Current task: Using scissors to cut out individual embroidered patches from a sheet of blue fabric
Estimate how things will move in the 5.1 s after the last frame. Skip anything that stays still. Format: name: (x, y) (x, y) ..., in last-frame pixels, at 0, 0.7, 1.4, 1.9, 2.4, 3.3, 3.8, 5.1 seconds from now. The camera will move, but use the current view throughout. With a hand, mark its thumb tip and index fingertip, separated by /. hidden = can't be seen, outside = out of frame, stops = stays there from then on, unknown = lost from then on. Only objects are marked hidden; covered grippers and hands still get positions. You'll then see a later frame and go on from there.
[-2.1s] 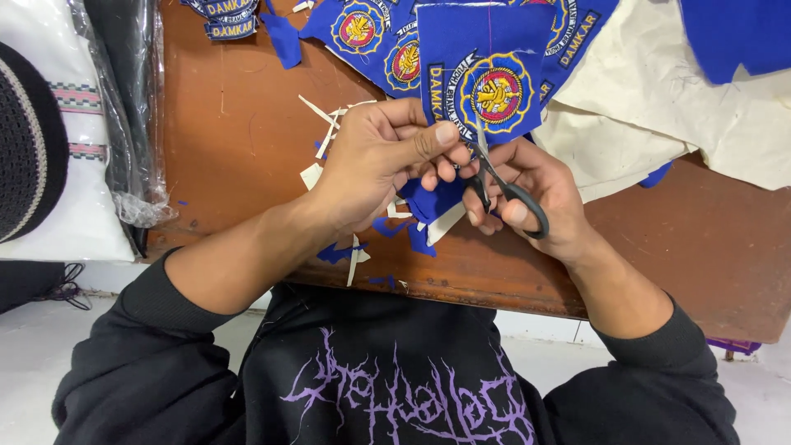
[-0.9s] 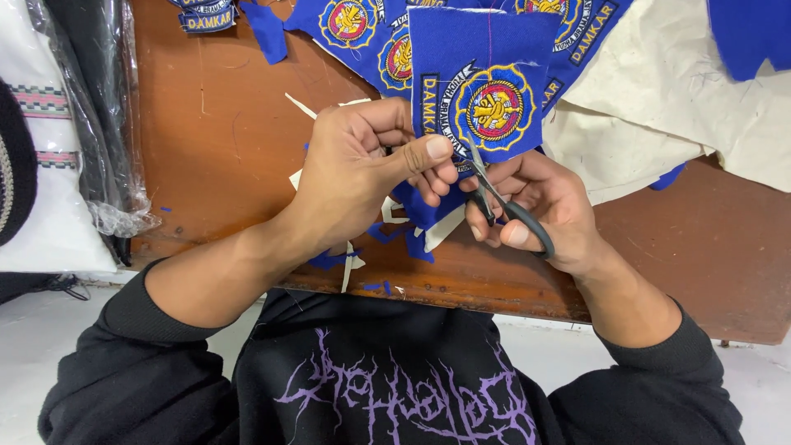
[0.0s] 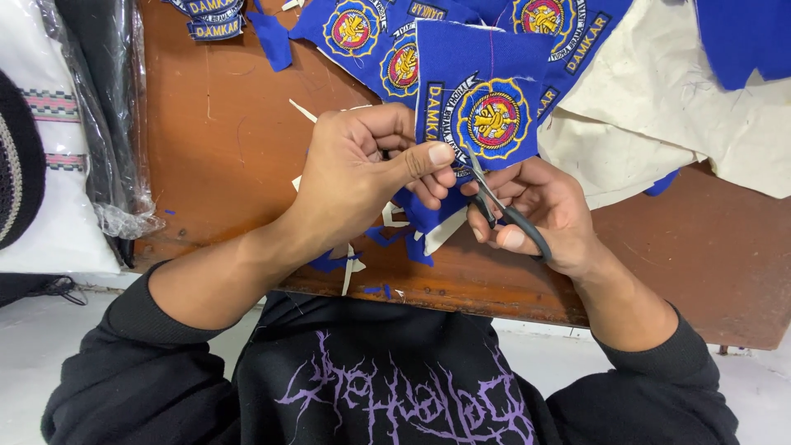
left hand: (454, 151)/(439, 163) (452, 152)/(437, 167) (451, 149)/(433, 166) (452, 149)/(437, 167) (451, 150)/(439, 166) (450, 153)/(437, 168) (448, 153)/(433, 167) (450, 155)/(418, 177)

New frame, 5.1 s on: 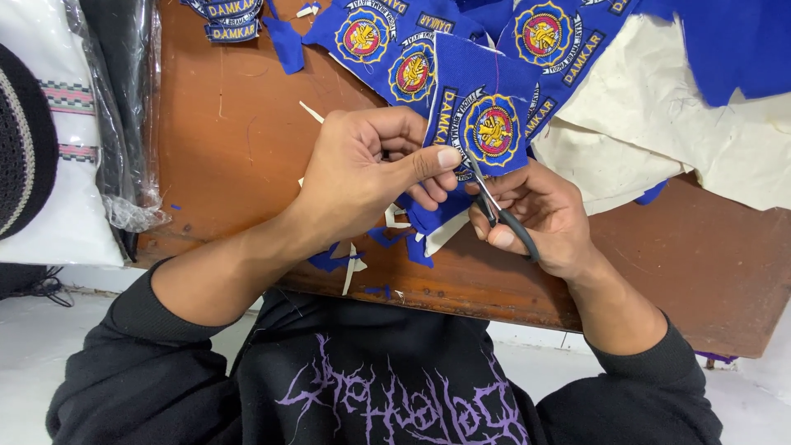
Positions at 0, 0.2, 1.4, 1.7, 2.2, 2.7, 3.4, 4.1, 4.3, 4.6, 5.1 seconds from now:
blue fabric piece with one embroidered patch: (482, 114) (482, 112) (479, 108) (482, 109) (474, 91) (493, 101) (501, 109) (504, 103) (504, 99) (504, 97) (493, 99)
left hand: (459, 153)/(428, 174) (458, 152)/(426, 172) (456, 150)/(435, 169) (454, 150)/(440, 165) (449, 138)/(443, 146) (446, 139)/(421, 148) (455, 154)/(435, 154) (456, 149)/(439, 142) (458, 146)/(440, 140) (455, 142)/(444, 132) (451, 139)/(440, 129)
right hand: (490, 238)/(480, 194) (491, 237)/(483, 196) (487, 236)/(485, 195) (486, 237)/(480, 190) (494, 236)/(489, 191) (504, 230)/(487, 191) (494, 233)/(480, 188) (495, 228)/(480, 187) (496, 229)/(485, 189) (493, 231)/(486, 188) (490, 232)/(486, 190)

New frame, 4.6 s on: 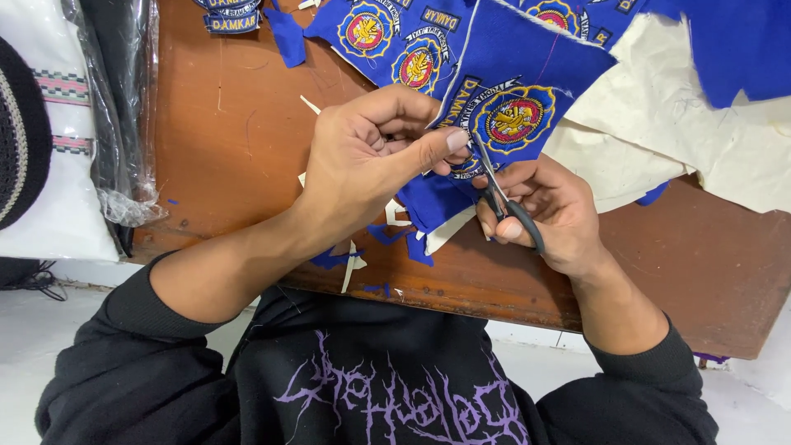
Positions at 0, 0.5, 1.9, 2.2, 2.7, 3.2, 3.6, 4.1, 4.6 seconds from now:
black-handled scissors: (498, 194) (493, 195) (482, 215) stops
blue fabric piece with one embroidered patch: (513, 94) (502, 96) (469, 124) (473, 123) (475, 124) (475, 135) stops
left hand: (463, 140)/(450, 129) (458, 136)/(446, 126) (446, 120)/(391, 141) (449, 123)/(426, 138) (450, 120)/(423, 139) (454, 132)/(413, 147) (451, 128)/(416, 144) (453, 130)/(413, 147) (449, 130)/(402, 148)
right hand: (497, 230)/(490, 187) (494, 231)/(490, 189) (487, 242)/(477, 213) (495, 242)/(476, 206) (488, 239)/(474, 207) (486, 247)/(463, 208) stops

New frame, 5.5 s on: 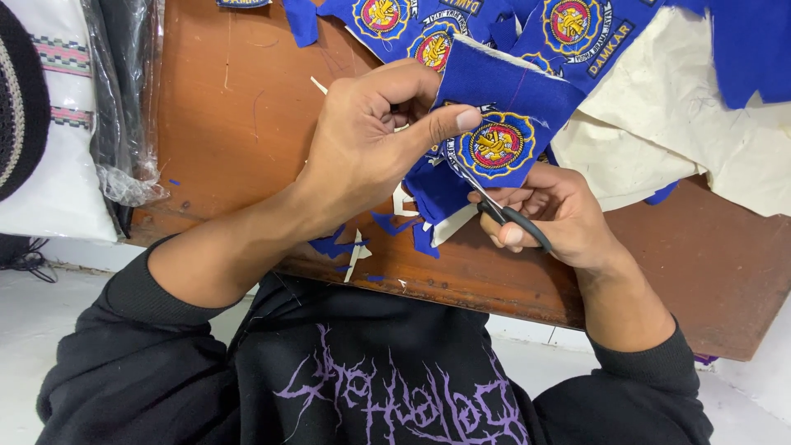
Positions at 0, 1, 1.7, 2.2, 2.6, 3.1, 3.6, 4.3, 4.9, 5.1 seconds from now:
black-handled scissors: (492, 204) (500, 193) (565, 116) (582, 109) (580, 105) (567, 89) (556, 74) (592, 101) (545, 141) (519, 154)
blue fabric piece with one embroidered patch: (498, 119) (429, 19) (498, 91) (511, 118) (510, 121) (510, 127) (506, 140) (487, 108) (475, 106) (472, 88)
left hand: (472, 112)/(428, 133) (430, 39)/outside (489, 123)/(440, 121) (505, 149)/(468, 141) (504, 150)/(470, 141) (509, 164)/(491, 125) (512, 179)/(503, 149) (497, 143)/(494, 98) (494, 136)/(497, 84) (488, 129)/(488, 80)
right hand: (503, 237)/(476, 194) (499, 229)/(485, 190) (558, 144)/(558, 138) (534, 163)/(526, 155) (537, 165)/(525, 150) (525, 182)/(515, 160) (516, 176)/(507, 157) (584, 145)/(537, 158) (560, 152)/(550, 110) (504, 176)/(521, 134)

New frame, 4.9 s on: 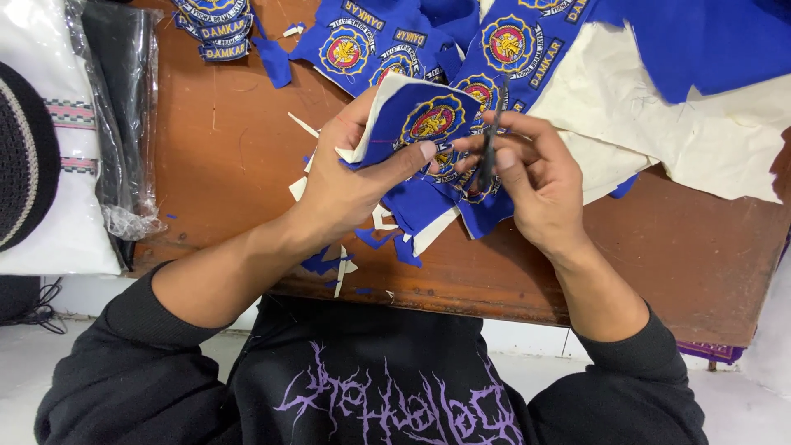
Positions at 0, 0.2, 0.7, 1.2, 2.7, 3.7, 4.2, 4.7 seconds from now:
black-handled scissors: (489, 146) (471, 160) (468, 184) (464, 189) (472, 184) (471, 201) stops
blue fabric piece with one embroidered patch: (418, 121) (413, 107) (408, 104) (419, 126) (428, 119) (411, 159) (405, 157) (405, 155)
left hand: (435, 144)/(435, 101) (430, 139)/(427, 98) (425, 136)/(420, 99) (431, 149)/(406, 135) (439, 167)/(439, 163) (446, 171)/(434, 162) (432, 157)/(419, 163) (432, 155)/(421, 143)
right hand: (500, 153)/(491, 120) (461, 180)/(470, 143) (450, 214)/(454, 154) (451, 227)/(450, 161) (462, 228)/(461, 156) (459, 228)/(456, 177) (454, 221)/(443, 210) (461, 222)/(444, 210)

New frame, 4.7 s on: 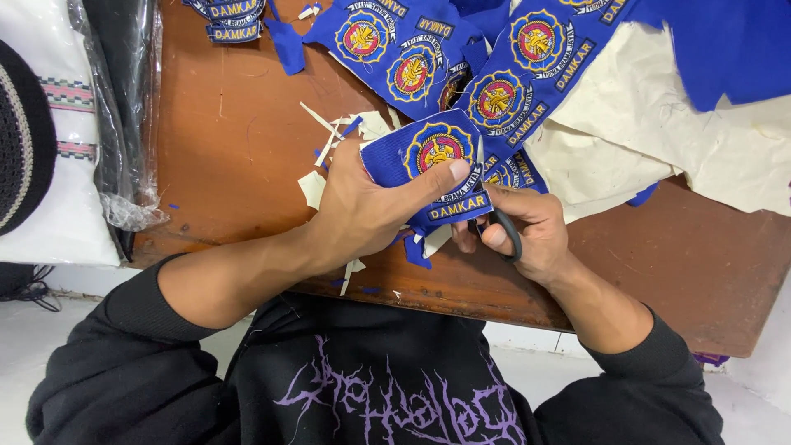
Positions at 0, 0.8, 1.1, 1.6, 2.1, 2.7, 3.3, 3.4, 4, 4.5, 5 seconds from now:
left hand: (462, 164)/(448, 148) (463, 164)/(448, 143) (464, 163)/(456, 144) (464, 172)/(452, 151) (466, 175)/(456, 160) (464, 176)/(459, 162) (465, 181)/(458, 171) (464, 181)/(459, 177) (463, 179)/(460, 173) (462, 182)/(451, 193) (464, 176)/(456, 183)
right hand: (483, 231)/(462, 216) (482, 234)/(459, 199) (482, 234)/(459, 203) (491, 239)/(471, 234) (494, 242)/(461, 202) (494, 249)/(473, 234) (494, 250)/(459, 216) (493, 250)/(458, 210) (492, 254)/(462, 229) (491, 249)/(460, 227) (487, 247)/(456, 219)

